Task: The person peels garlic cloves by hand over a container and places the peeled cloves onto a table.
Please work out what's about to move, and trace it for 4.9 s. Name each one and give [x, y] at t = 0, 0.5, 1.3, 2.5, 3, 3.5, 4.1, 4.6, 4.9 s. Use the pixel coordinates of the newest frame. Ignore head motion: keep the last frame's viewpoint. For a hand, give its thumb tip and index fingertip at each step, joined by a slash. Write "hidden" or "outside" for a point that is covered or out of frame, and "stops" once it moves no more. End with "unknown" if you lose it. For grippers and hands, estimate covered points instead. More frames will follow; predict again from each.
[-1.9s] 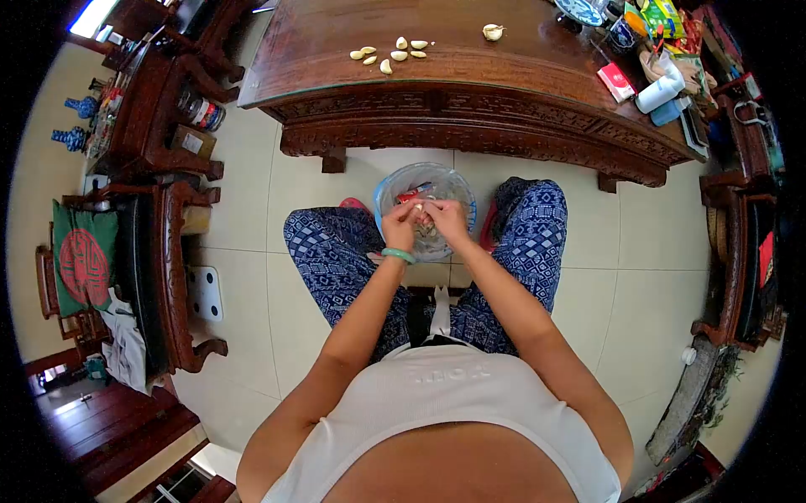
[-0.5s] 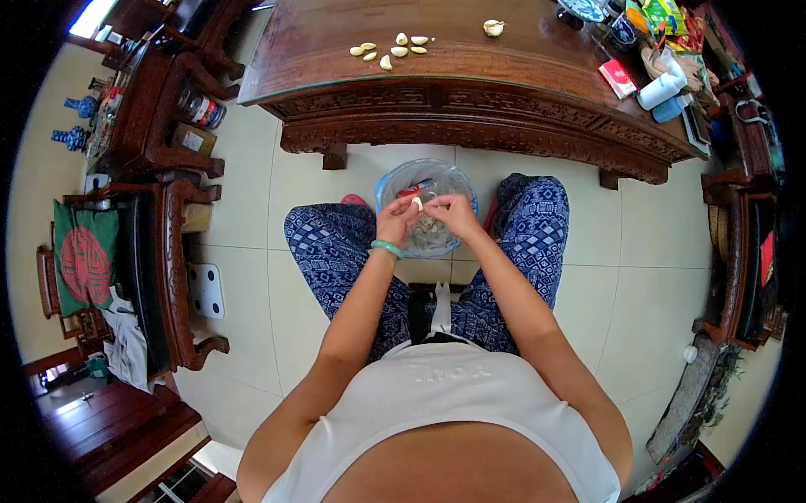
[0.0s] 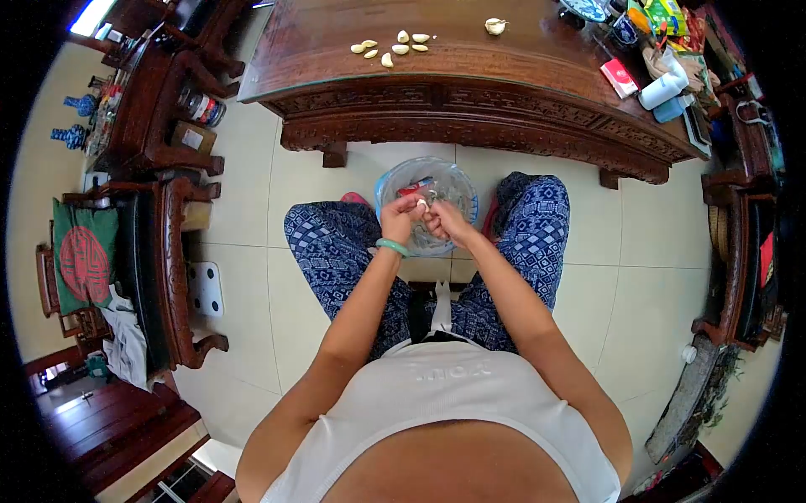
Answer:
right hand: [430, 208]/[431, 219] [430, 201]/[432, 214] [430, 206]/[432, 206] [436, 204]/[438, 201] [424, 214]/[428, 210] [435, 207]/[438, 204] [428, 210]/[431, 209] [432, 205]/[437, 206] [424, 208]/[426, 208]

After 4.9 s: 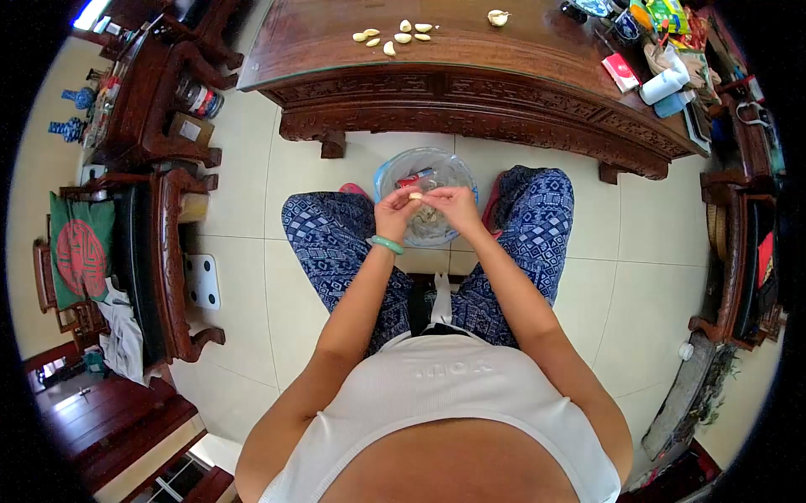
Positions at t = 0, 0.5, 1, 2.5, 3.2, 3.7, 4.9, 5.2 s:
left hand: [419, 200]/[418, 189] [421, 201]/[421, 187] [418, 199]/[414, 178] [413, 192]/[419, 181] [421, 202]/[426, 190] [409, 188]/[412, 182] [420, 192]/[424, 179] [405, 188]/[410, 180]

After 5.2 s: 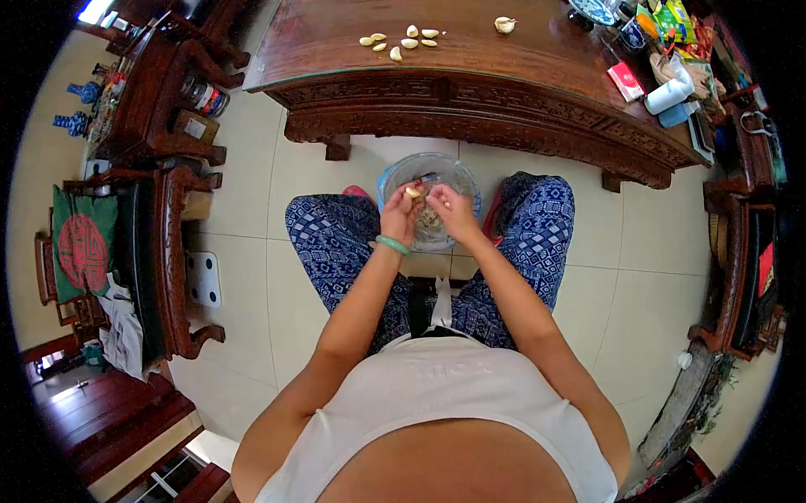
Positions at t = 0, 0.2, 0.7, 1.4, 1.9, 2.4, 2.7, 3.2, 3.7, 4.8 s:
large garlic clove: [412, 192] [410, 184] [420, 59] [427, 62] stops
small garlic clove: hidden hidden hidden [438, 190] [427, 195] [423, 197] [425, 200] stops
left hand: [409, 193]/[414, 185] [409, 184]/[411, 179] [425, 57]/[418, 54] [438, 173]/[440, 163] [424, 194]/[428, 187] [419, 196]/[422, 190] [421, 198]/[424, 191] [422, 201]/[430, 194] [418, 198]/[423, 193] [424, 202]/[430, 193]
right hand: [429, 198]/[431, 197] [437, 197]/[439, 198] [448, 197]/[436, 189] [445, 194]/[438, 190] [433, 196]/[431, 194] [431, 200]/[429, 199] stops

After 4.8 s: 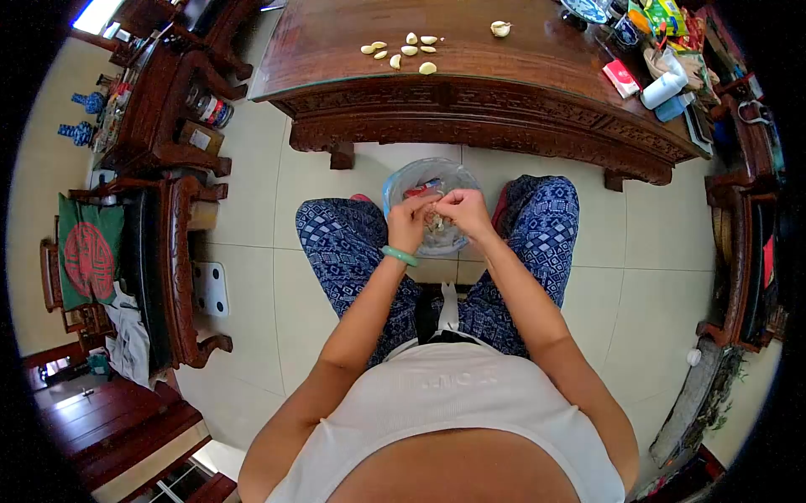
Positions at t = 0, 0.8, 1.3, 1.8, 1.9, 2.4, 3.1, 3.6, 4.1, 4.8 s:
left hand: [428, 204]/[435, 196] [411, 193]/[419, 192] [416, 197]/[415, 194] [424, 201]/[424, 192] [427, 202]/[427, 193] [422, 198]/[427, 192] stops

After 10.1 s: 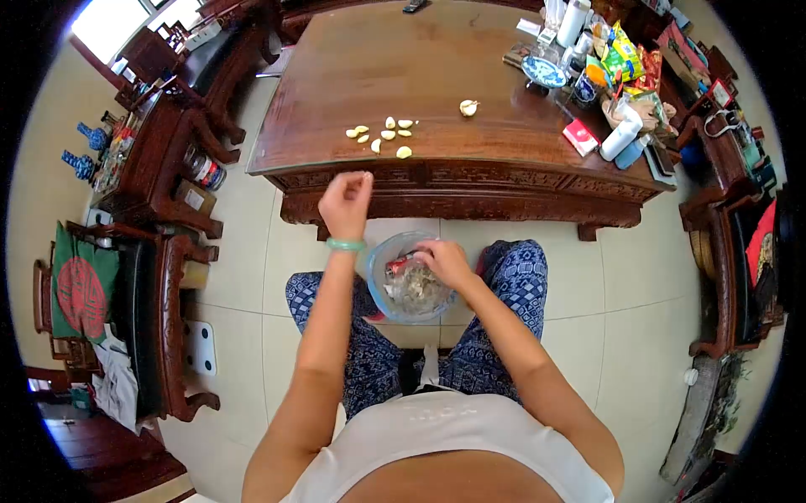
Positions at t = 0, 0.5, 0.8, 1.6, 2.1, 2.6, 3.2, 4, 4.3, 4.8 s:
small garlic clove: [375, 199] [352, 137] stops
partial garlic bulb: [469, 108] [467, 107] [455, 123] [416, 278] [408, 276] [414, 276] [414, 278] [419, 273] [419, 276] [410, 276]
left hand: [368, 177]/[363, 179] [356, 139]/[351, 130] [365, 184]/[364, 173] [414, 280]/[412, 272] [412, 279]/[407, 275] [411, 272]/[414, 273] [411, 278]/[413, 273] [411, 277]/[413, 268] stops
right hand: [421, 252]/[421, 244] [463, 114]/[469, 91] [454, 135]/[451, 126] [416, 286]/[418, 270] [414, 279]/[413, 271] [419, 279]/[415, 268] [419, 284]/[415, 274] [421, 272]/[420, 269] [421, 269]/[421, 269] [420, 280]/[418, 277]

